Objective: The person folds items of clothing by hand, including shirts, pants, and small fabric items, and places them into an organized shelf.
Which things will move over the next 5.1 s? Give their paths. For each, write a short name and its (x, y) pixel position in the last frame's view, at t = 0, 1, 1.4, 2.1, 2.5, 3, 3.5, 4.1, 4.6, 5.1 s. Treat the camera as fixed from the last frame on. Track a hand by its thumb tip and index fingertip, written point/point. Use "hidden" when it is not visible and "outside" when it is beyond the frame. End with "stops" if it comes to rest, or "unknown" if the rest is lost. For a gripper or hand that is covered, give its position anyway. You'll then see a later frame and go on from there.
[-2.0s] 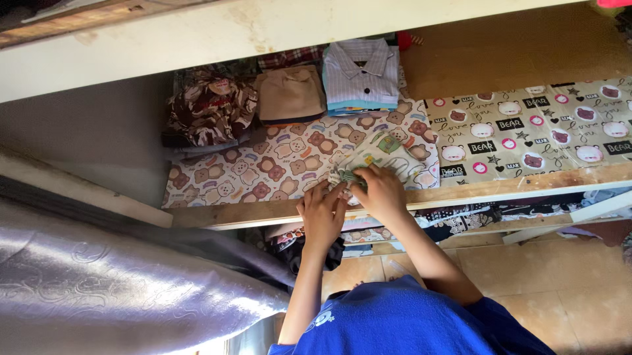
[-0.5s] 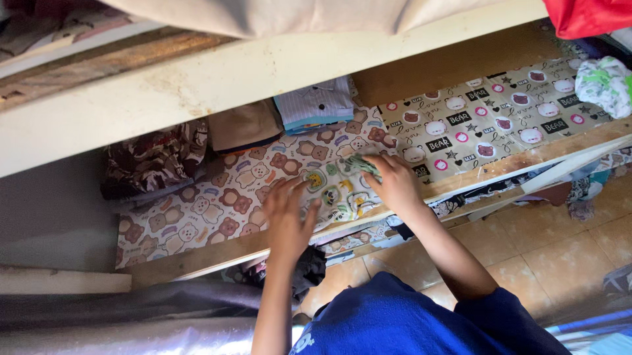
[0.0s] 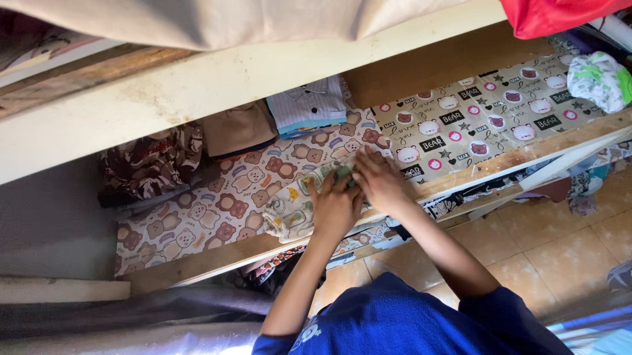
cream shorts with green and yellow print: (321, 195) (322, 200) (328, 194) (331, 196) (320, 198) (318, 198) (323, 196) (356, 191) (349, 188) (338, 191)
left hand: (362, 194)/(360, 187) (276, 216)/(256, 201) (280, 221)/(264, 210) (280, 218)/(268, 210) (276, 220)/(267, 212) (277, 219)/(267, 209) (281, 209)/(269, 192) (340, 167)/(342, 156) (350, 200)/(338, 176) (347, 216)/(325, 199)
right hand: (354, 175)/(354, 153) (334, 163)/(331, 150) (358, 136)/(359, 133) (471, 185)/(475, 178) (344, 189)/(346, 161) (337, 189)/(337, 178) (331, 194)/(330, 167) (359, 187)/(364, 161) (358, 184)/(357, 159) (351, 187)/(351, 168)

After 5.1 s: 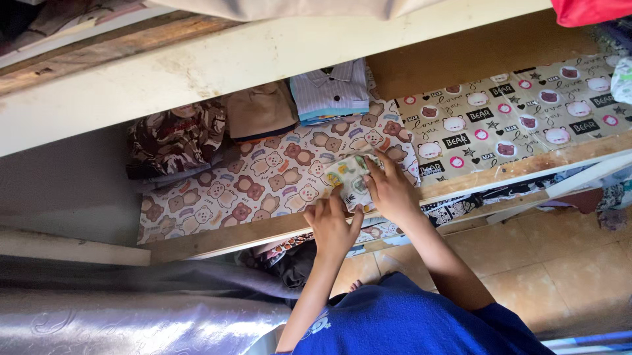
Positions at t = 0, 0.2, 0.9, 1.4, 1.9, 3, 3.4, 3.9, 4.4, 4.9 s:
cream shorts with green and yellow print: (354, 181) (353, 182) (365, 183) (361, 189) (305, 180) (252, 92) (256, 99) (260, 98) (273, 103) (255, 103)
left hand: (360, 207)/(340, 188) (354, 211)/(346, 191) (336, 173)/(327, 155) (355, 178)/(354, 161) (291, 173)/(291, 158) (243, 107)/(215, 89) (246, 116)/(224, 90) (265, 96)/(258, 70) (278, 99)/(268, 78) (337, 93)/(323, 61)
right hand: (367, 179)/(369, 159) (367, 178)/(369, 158) (393, 170)/(416, 144) (377, 192)/(392, 175) (333, 174)/(329, 166) (270, 84)/(271, 60) (275, 101)/(277, 60) (278, 98)/(272, 58) (315, 77)/(306, 64) (422, 76)/(419, 64)

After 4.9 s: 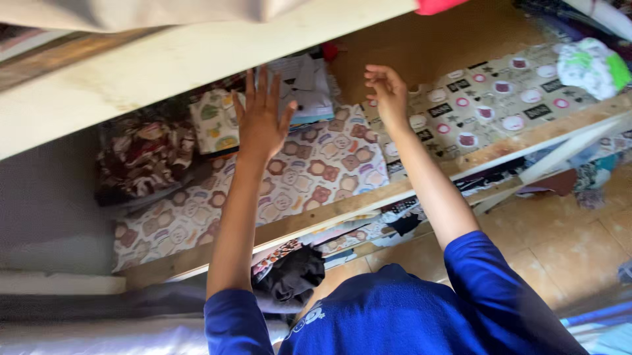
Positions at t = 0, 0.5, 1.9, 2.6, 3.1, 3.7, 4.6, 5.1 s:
white and green underwear: (592, 68) (600, 55) outside (613, 98) (514, 115) (463, 131) (502, 116) (475, 130)
left hand: (292, 103)/(276, 75) (429, 119)/(423, 95) (557, 76)/(561, 56) (461, 122)/(462, 89) (434, 177)/(444, 141) (403, 144)/(392, 145) (434, 155)/(417, 132) (412, 152)/(393, 140)
right hand: (374, 79)/(370, 68) (587, 84)/(615, 58) (602, 122)/outside (531, 92)/(524, 83) (454, 172)/(446, 141) (460, 131)/(460, 123) (462, 135)/(454, 106) (440, 190)/(446, 144)

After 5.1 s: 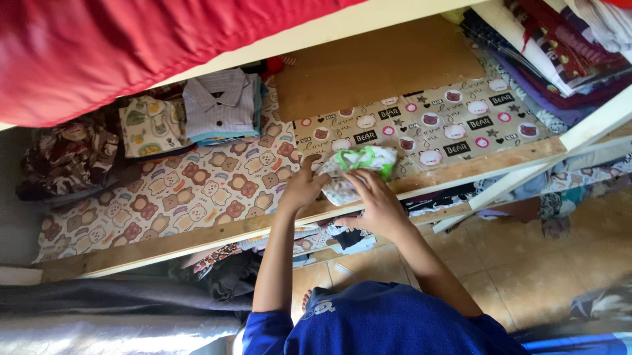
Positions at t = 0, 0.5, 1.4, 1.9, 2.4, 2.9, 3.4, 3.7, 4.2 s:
white and green underwear: (357, 171) (367, 162) (283, 169) (172, 179) (160, 172) (161, 174) (154, 176) (145, 178) (145, 178)
left hand: (328, 177)/(315, 162) (358, 155)/(354, 149) (265, 173)/(257, 159) (132, 180)/(141, 183) (142, 170)/(145, 170) (151, 185)/(145, 170) (154, 190)/(131, 171) (192, 191)/(177, 169) (260, 190)/(256, 169)
right hand: (337, 221)/(348, 176) (381, 162)/(385, 152) (288, 158)/(289, 151) (161, 164)/(170, 161) (160, 195)/(135, 179) (172, 201)/(157, 177) (198, 209)/(191, 178) (231, 207)/(231, 182) (397, 237)/(400, 232)

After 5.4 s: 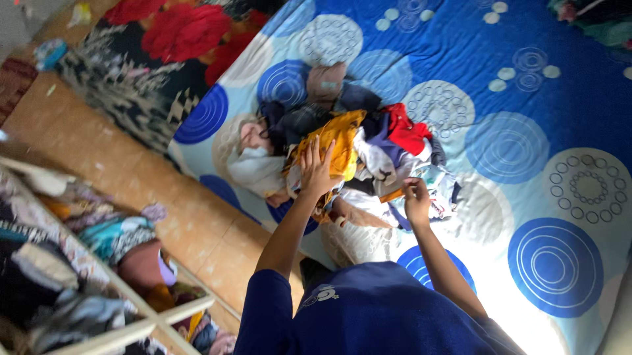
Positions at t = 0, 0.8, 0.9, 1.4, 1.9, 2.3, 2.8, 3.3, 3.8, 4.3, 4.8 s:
orange paw-print shorts: (334, 143) (342, 162) (347, 169) (346, 188) (338, 154) (338, 188) (352, 200) (353, 202) (364, 209) (390, 227) (408, 250)
left hand: (340, 176)/(331, 141) (329, 188)/(328, 176) (323, 180)/(327, 164) (311, 163)/(312, 157) (287, 167)/(291, 167) (309, 170)/(337, 158) (312, 175)/(353, 165) (306, 180)/(350, 168) (341, 196)/(364, 189) (366, 230)/(374, 220) (382, 246)/(396, 232)
right hand: (406, 185)/(405, 182) (358, 163)/(359, 160) (368, 159)/(373, 156) (383, 188)/(374, 166) (361, 137)/(353, 98) (320, 235)/(294, 210) (355, 198)/(342, 152) (378, 167)/(385, 142) (391, 203)/(386, 198) (414, 223)/(410, 220) (430, 248)/(425, 246)

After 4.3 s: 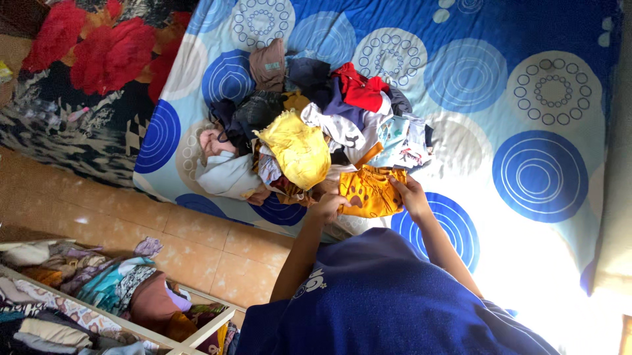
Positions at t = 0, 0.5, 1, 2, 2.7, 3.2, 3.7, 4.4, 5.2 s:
orange paw-print shorts: (371, 191) (396, 208) (389, 210) stops
white garment with dark print: (333, 125) (333, 125) (333, 125) (344, 133) (328, 146) (299, 167) (293, 181) (303, 175) (291, 184)
left hand: (351, 201)/(356, 189) (371, 212)/(381, 194) (372, 178)/(366, 165) (330, 103)/(328, 106) (348, 172)/(306, 141) (284, 163)/(279, 144) (271, 175)/(276, 164) (257, 203)/(252, 192) (264, 183)/(266, 184)
right hand: (393, 180)/(389, 179) (417, 200)/(412, 199) (412, 193)/(418, 185) (356, 151)/(368, 125) (330, 137)/(327, 107) (306, 142)/(301, 139) (294, 167)/(283, 156) (316, 154)/(316, 145) (286, 170)/(279, 163)

